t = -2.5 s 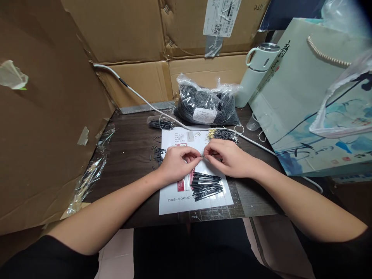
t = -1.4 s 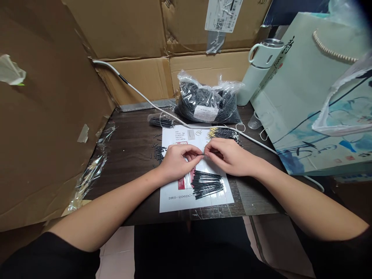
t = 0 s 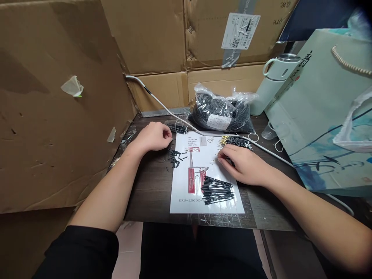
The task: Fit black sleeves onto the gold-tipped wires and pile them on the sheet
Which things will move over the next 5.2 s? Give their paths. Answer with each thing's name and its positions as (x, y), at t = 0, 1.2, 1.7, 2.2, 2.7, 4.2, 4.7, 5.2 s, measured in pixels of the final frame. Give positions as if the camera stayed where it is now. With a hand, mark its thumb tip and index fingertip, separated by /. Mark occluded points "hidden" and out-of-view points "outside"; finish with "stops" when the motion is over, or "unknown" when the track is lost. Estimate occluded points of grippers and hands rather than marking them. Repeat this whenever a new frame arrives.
gold-tipped black wire: hidden hidden (225, 154) (225, 154) (224, 156) (222, 156) (220, 156) (216, 169)
short black sleeve: hidden hidden (210, 151) (210, 152) (211, 154) (213, 156) (212, 157) (209, 167)
left hand: (168, 141)/(170, 141) (178, 149)/(178, 151) (211, 155)/(208, 154) (210, 155)/(208, 155) (210, 157)/(212, 156) (213, 160)/(213, 158) (208, 160)/(212, 154) (185, 150)/(183, 151)
right hand: (221, 160)/(222, 162) (220, 161)/(221, 163) (225, 153)/(223, 155) (225, 153)/(223, 156) (223, 156)/(222, 158) (222, 156)/(220, 159) (221, 156)/(220, 159) (215, 169)/(216, 171)

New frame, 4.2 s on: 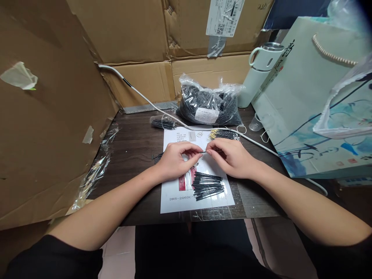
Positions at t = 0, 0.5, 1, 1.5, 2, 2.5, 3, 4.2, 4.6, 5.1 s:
gold-tipped black wire: (211, 152) (209, 151) (207, 165) (207, 173) hidden hidden hidden hidden hidden hidden
short black sleeve: (203, 153) (202, 153) (199, 164) hidden hidden hidden hidden hidden hidden hidden
left hand: (202, 156)/(203, 154) (198, 157)/(201, 150) (173, 148)/(171, 149) (174, 155)/(173, 157) (185, 158)/(186, 158) (202, 158)/(203, 157) (203, 157)/(200, 154) (204, 158)/(201, 155) stops
right hand: (211, 152)/(209, 155) (211, 152)/(209, 155) (206, 165)/(206, 167) (206, 173)/(204, 176) (214, 154)/(216, 156) (215, 152)/(218, 154) (214, 152)/(216, 153) (208, 154)/(206, 155) stops

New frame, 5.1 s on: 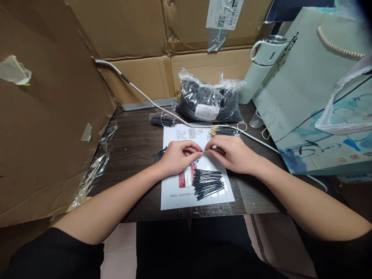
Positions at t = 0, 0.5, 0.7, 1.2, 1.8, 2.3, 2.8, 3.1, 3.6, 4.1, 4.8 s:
gold-tipped black wire: (212, 151) (212, 151) (212, 152) (211, 152) (211, 150) (206, 163) (208, 168) (208, 168) hidden hidden hidden
short black sleeve: (202, 151) (203, 151) (203, 152) (203, 152) (203, 150) (198, 161) (199, 166) (199, 166) hidden hidden hidden
short black sleeve: hidden hidden hidden hidden hidden hidden hidden hidden (202, 164) (201, 152) (200, 147)
left hand: (204, 155)/(202, 153) (203, 155)/(202, 154) (204, 155)/(202, 154) (204, 156)/(203, 154) (203, 155)/(203, 153) (175, 146)/(178, 145) (172, 165)/(170, 166) (178, 163)/(178, 165) (200, 169)/(201, 168) (202, 155)/(199, 154) (202, 151)/(201, 148)
right hand: (210, 151)/(208, 153) (210, 152)/(208, 153) (211, 152)/(207, 155) (208, 153)/(207, 155) (210, 151)/(209, 153) (206, 163)/(205, 165) (210, 157)/(210, 159) (215, 152)/(215, 153) (213, 147)/(216, 150) (213, 147)/(213, 149) (214, 147)/(211, 150)

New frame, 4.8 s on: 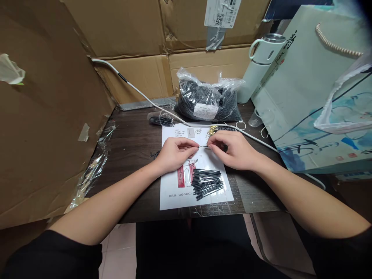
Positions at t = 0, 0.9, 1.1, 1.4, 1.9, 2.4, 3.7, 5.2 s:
gold-tipped black wire: (212, 146) (212, 148) (211, 149) (211, 149) (210, 149) (210, 146) (211, 147) (204, 157)
short black sleeve: (199, 146) (201, 148) (202, 149) (202, 149) (202, 150) (202, 147) (202, 148) (196, 160)
left hand: (201, 150)/(199, 148) (201, 152)/(201, 150) (201, 152)/(202, 151) (201, 153)/(202, 152) (201, 153)/(202, 152) (202, 153)/(202, 151) (201, 152)/(201, 153) (175, 151)/(178, 151)
right hand: (213, 147)/(210, 149) (212, 146)/(210, 150) (211, 147)/(209, 151) (210, 148)/(208, 151) (209, 149)/(208, 152) (210, 146)/(209, 149) (209, 147)/(208, 150) (204, 157)/(204, 160)

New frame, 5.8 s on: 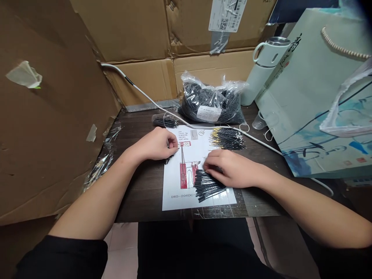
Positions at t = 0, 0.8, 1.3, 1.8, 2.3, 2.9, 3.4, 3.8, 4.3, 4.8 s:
gold-tipped black wire: hidden (217, 151) (215, 147) (215, 149) (214, 149) (214, 150) (212, 148) (212, 148) (209, 158) (208, 170)
short black sleeve: hidden (200, 157) (202, 147) (202, 148) (204, 151) (206, 151) (205, 150) (204, 150) (202, 157) (199, 168)
left hand: (175, 150)/(175, 151) (199, 160)/(197, 159) (203, 151)/(202, 148) (203, 152)/(203, 149) (204, 154)/(204, 151) (204, 154)/(205, 152) (205, 155)/(204, 151) (202, 155)/(203, 150) (176, 141)/(177, 141) (176, 149)/(172, 150)
right hand: (210, 170)/(209, 174) (218, 149)/(221, 153) (217, 148)/(212, 150) (217, 148)/(211, 151) (216, 148)/(210, 151) (214, 150)/(208, 151) (214, 148)/(208, 148) (214, 149)/(208, 148) (208, 162)/(203, 159) (209, 170)/(205, 173)

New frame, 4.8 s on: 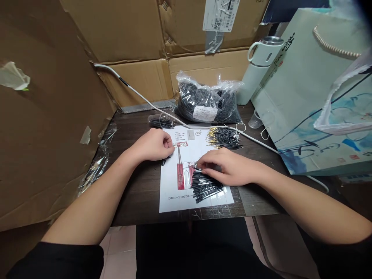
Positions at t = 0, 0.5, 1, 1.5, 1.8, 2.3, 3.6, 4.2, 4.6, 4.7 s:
left hand: (173, 150)/(169, 151) (173, 149)/(169, 151) (200, 154)/(197, 153) (202, 154)/(200, 152) (202, 154)/(201, 153) (203, 156)/(202, 154) (203, 156)/(201, 153) (202, 156)/(201, 154) (200, 156)/(199, 148) (193, 152)/(193, 142)
right hand: (206, 171)/(202, 174) (211, 158)/(211, 160) (221, 147)/(223, 150) (212, 149)/(211, 150) (208, 151)/(208, 154) stops

